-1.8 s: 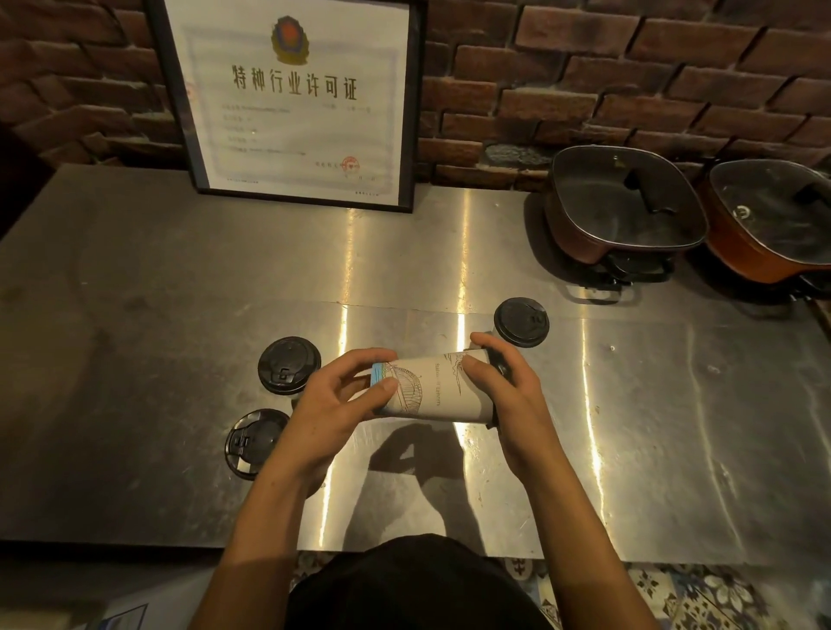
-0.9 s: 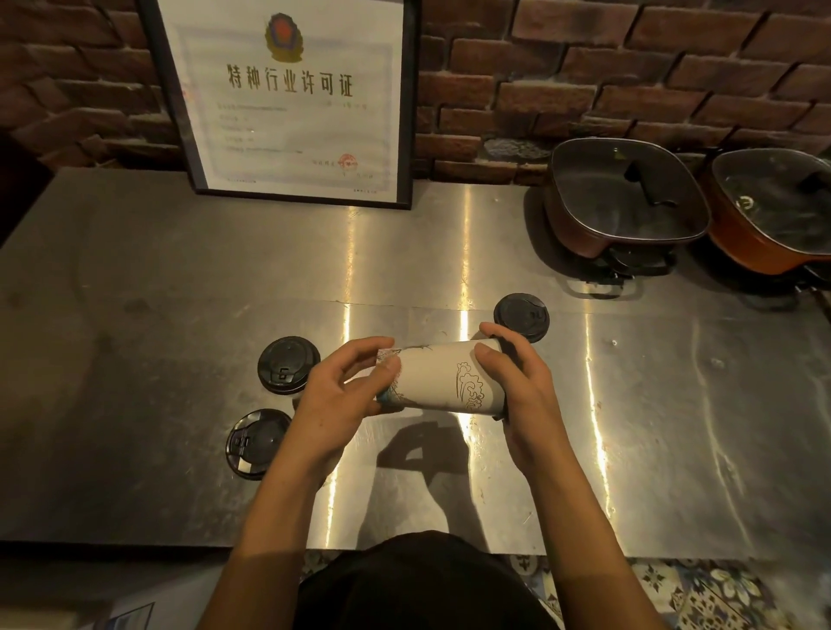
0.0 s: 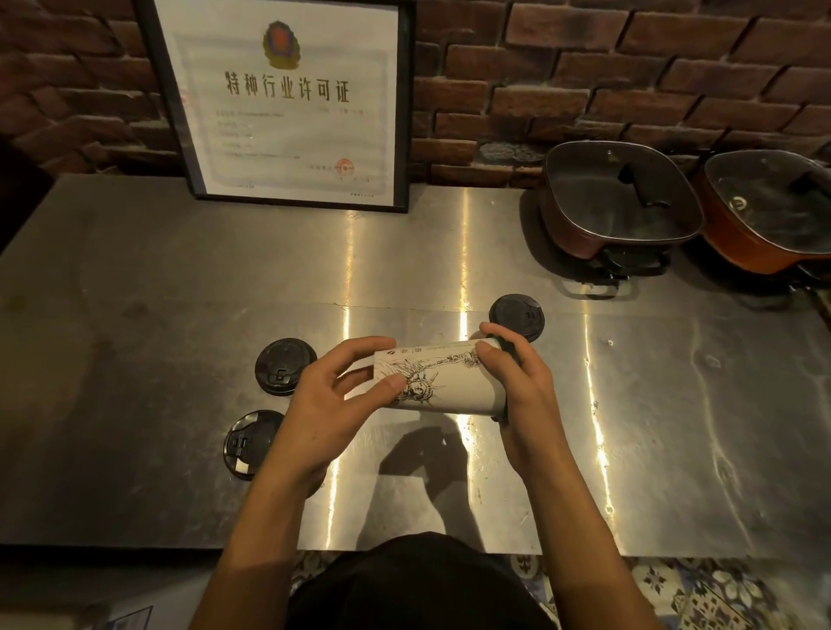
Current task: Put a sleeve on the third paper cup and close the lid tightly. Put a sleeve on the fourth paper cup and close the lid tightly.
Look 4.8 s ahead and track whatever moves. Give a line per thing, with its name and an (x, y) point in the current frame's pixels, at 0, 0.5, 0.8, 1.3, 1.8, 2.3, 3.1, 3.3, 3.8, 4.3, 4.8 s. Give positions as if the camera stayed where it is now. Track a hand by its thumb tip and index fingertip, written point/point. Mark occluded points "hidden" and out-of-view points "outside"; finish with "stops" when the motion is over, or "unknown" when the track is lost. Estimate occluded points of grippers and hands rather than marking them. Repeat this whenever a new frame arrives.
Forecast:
white paper cup with black lid: (441, 378) (455, 379) (501, 368) (476, 366) (414, 369) (370, 372) stops
white paper cup with black lid: (514, 320) (514, 320) (514, 320) (514, 320) (514, 320) (514, 320) (514, 320) (514, 320) (517, 324) (491, 397) (491, 422)
left hand: (396, 378)/(394, 345) (440, 363)/(417, 316) (550, 359)/(519, 301) (440, 412)/(438, 357) (379, 372)/(380, 358) (350, 382)/(345, 367) (360, 404)/(375, 407) (417, 389)/(436, 400) (495, 303)/(489, 310) (474, 383)/(468, 365) (477, 407)/(465, 383)
right hand: (483, 348)/(479, 324) (496, 351)/(474, 346) (504, 361)/(460, 352) (499, 363)/(524, 312) (390, 407)/(424, 324) (353, 403)/(378, 339) (357, 391)/(399, 333) (419, 365)/(453, 320) (530, 309)/(551, 288) (514, 389)/(512, 382) (515, 418)/(511, 402)

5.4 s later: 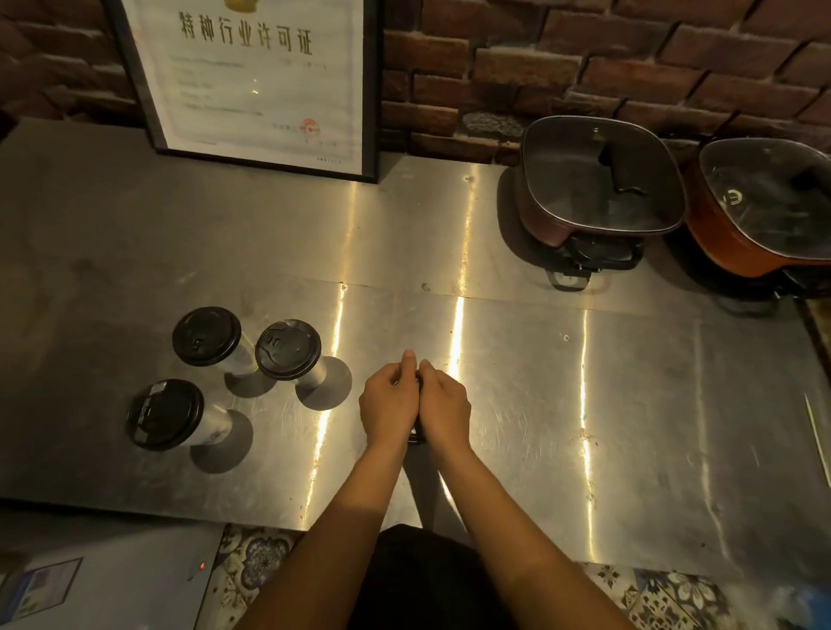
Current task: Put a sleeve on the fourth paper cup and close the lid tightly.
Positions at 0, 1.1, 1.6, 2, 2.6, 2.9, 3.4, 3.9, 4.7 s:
white paper cup with black lid: (417, 405) (413, 413) (411, 411) (411, 409) (388, 412) (390, 415) (428, 390) stops
left hand: (406, 349)/(421, 369) (448, 362)/(435, 366) (391, 362)/(413, 386) (392, 368)/(415, 385) (368, 372)/(400, 375) (371, 377)/(401, 395) (375, 368)/(379, 367) (374, 380)/(379, 347) (377, 392)/(380, 354)
right hand: (425, 361)/(402, 376) (449, 392)/(432, 386) (421, 370)/(402, 392) (427, 369)/(407, 390) (369, 426)/(374, 396) (370, 428)/(373, 395) (462, 352)/(454, 350) (484, 349)/(469, 336) (485, 353)/(477, 333)

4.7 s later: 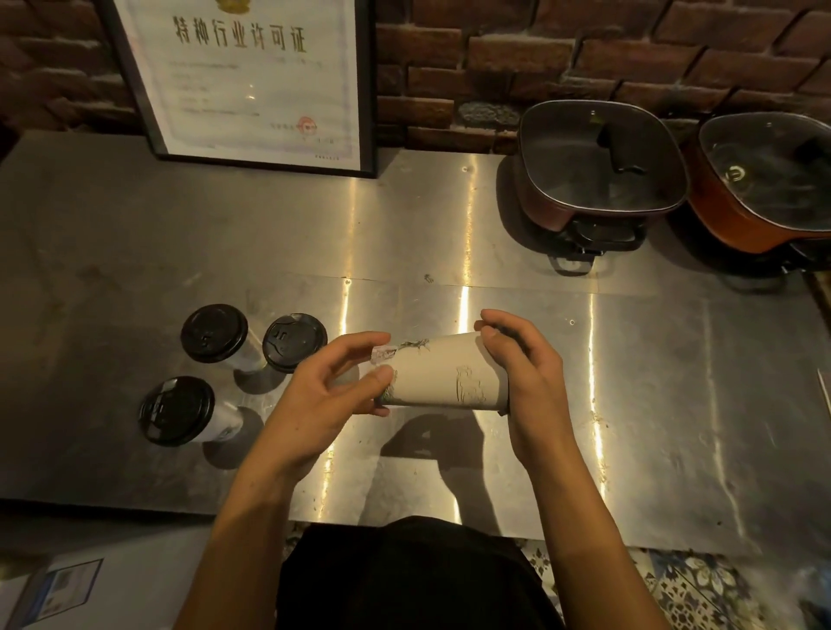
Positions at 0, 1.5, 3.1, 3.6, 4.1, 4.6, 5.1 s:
white paper cup with black lid: (441, 373) (442, 366) (424, 403) (314, 420) (261, 416) (268, 418) (284, 419)
left hand: (384, 374)/(386, 339) (394, 367)/(397, 340) (395, 405)/(395, 373) (289, 428)/(296, 404) (251, 437)/(243, 421) (246, 440)/(255, 432) (185, 476)/(167, 444)
right hand: (490, 331)/(481, 314) (491, 327)/(488, 302) (440, 404)/(440, 353) (283, 461)/(327, 368) (242, 448)/(269, 389) (255, 458)/(291, 400) (243, 466)/(311, 406)

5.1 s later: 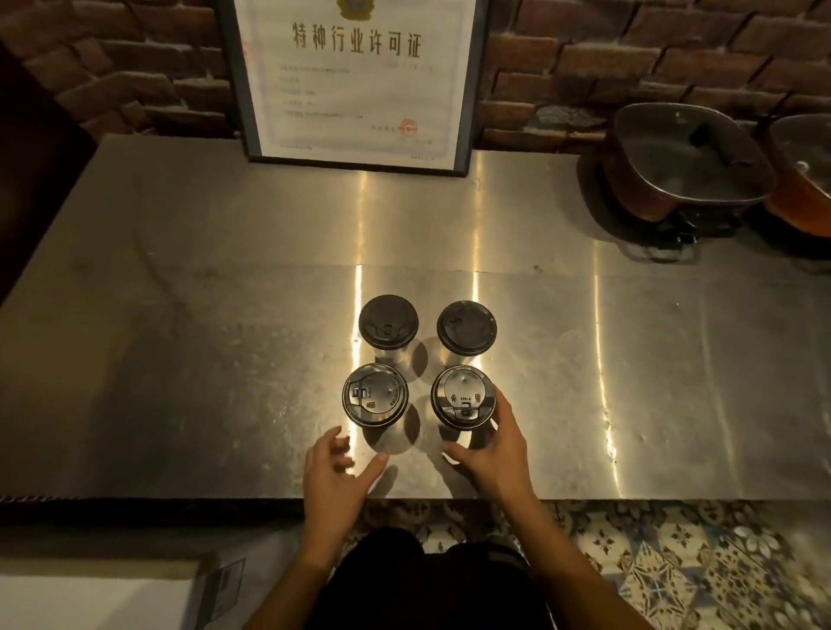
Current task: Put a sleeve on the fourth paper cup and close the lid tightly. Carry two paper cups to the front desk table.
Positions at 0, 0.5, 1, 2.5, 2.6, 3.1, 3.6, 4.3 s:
white paper cup with black lid: (464, 400) (460, 396) (539, 435) hidden hidden hidden hidden hidden
white paper cup with black lid: (377, 400) (378, 393) (437, 414) hidden hidden hidden hidden hidden
left hand: (390, 457)/(352, 431) (403, 425)/(369, 383) (456, 453)/(425, 396) outside outside unknown
right hand: (437, 446)/(482, 388) (432, 423)/(468, 388) (489, 451)/(531, 424) outside unknown

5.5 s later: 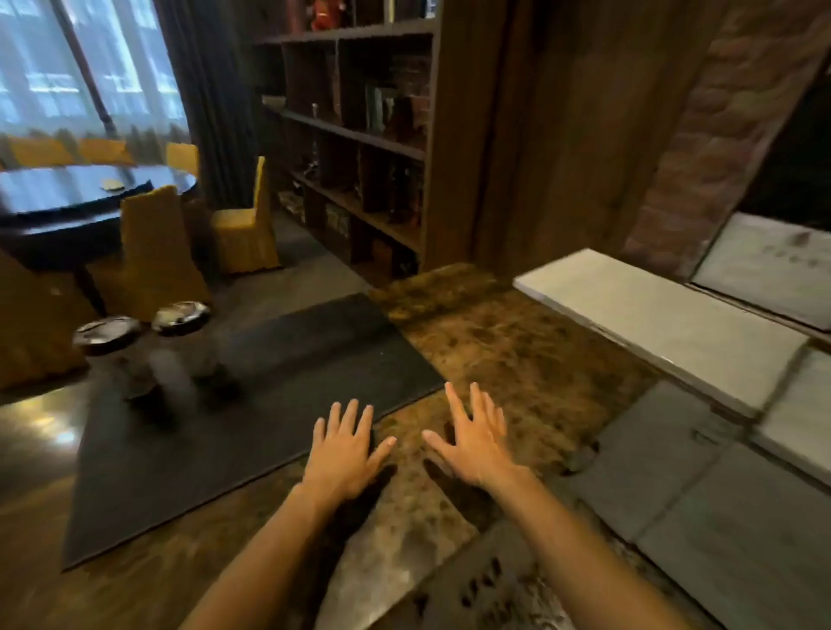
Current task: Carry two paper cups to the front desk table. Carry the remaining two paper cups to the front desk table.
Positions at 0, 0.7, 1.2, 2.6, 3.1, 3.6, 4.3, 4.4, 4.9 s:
left hand: (395, 433)/(369, 402) outside unknown
right hand: (426, 424)/(454, 379) outside unknown

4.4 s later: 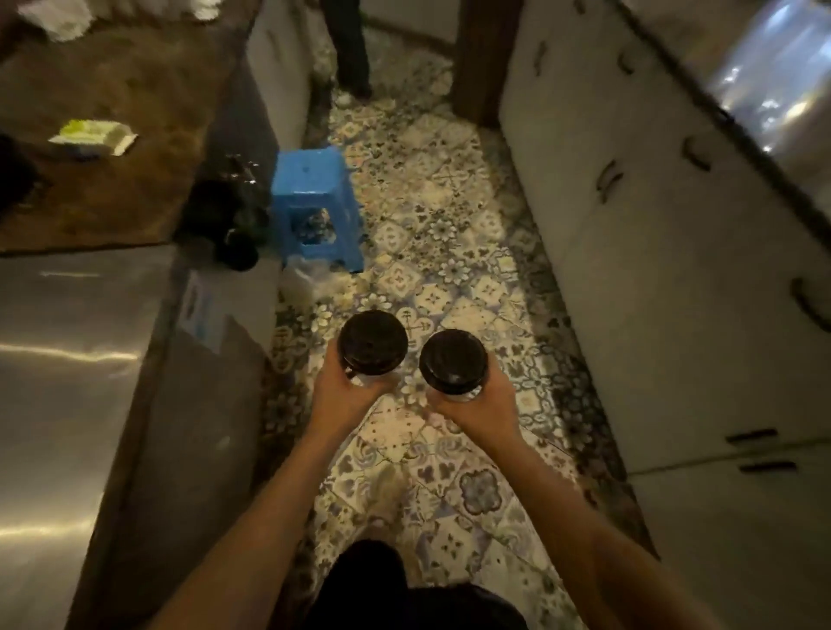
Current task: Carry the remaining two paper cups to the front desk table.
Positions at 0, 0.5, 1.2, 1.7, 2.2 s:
white paper cup with black lid: (454, 366) (721, 276) outside outside outside
white paper cup with black lid: (373, 347) (637, 234) outside outside outside
left hand: (402, 378)/(363, 331) (642, 269)/(639, 217) outside outside outside
right hand: (426, 396)/(459, 350) (672, 278)/(726, 272) outside outside outside

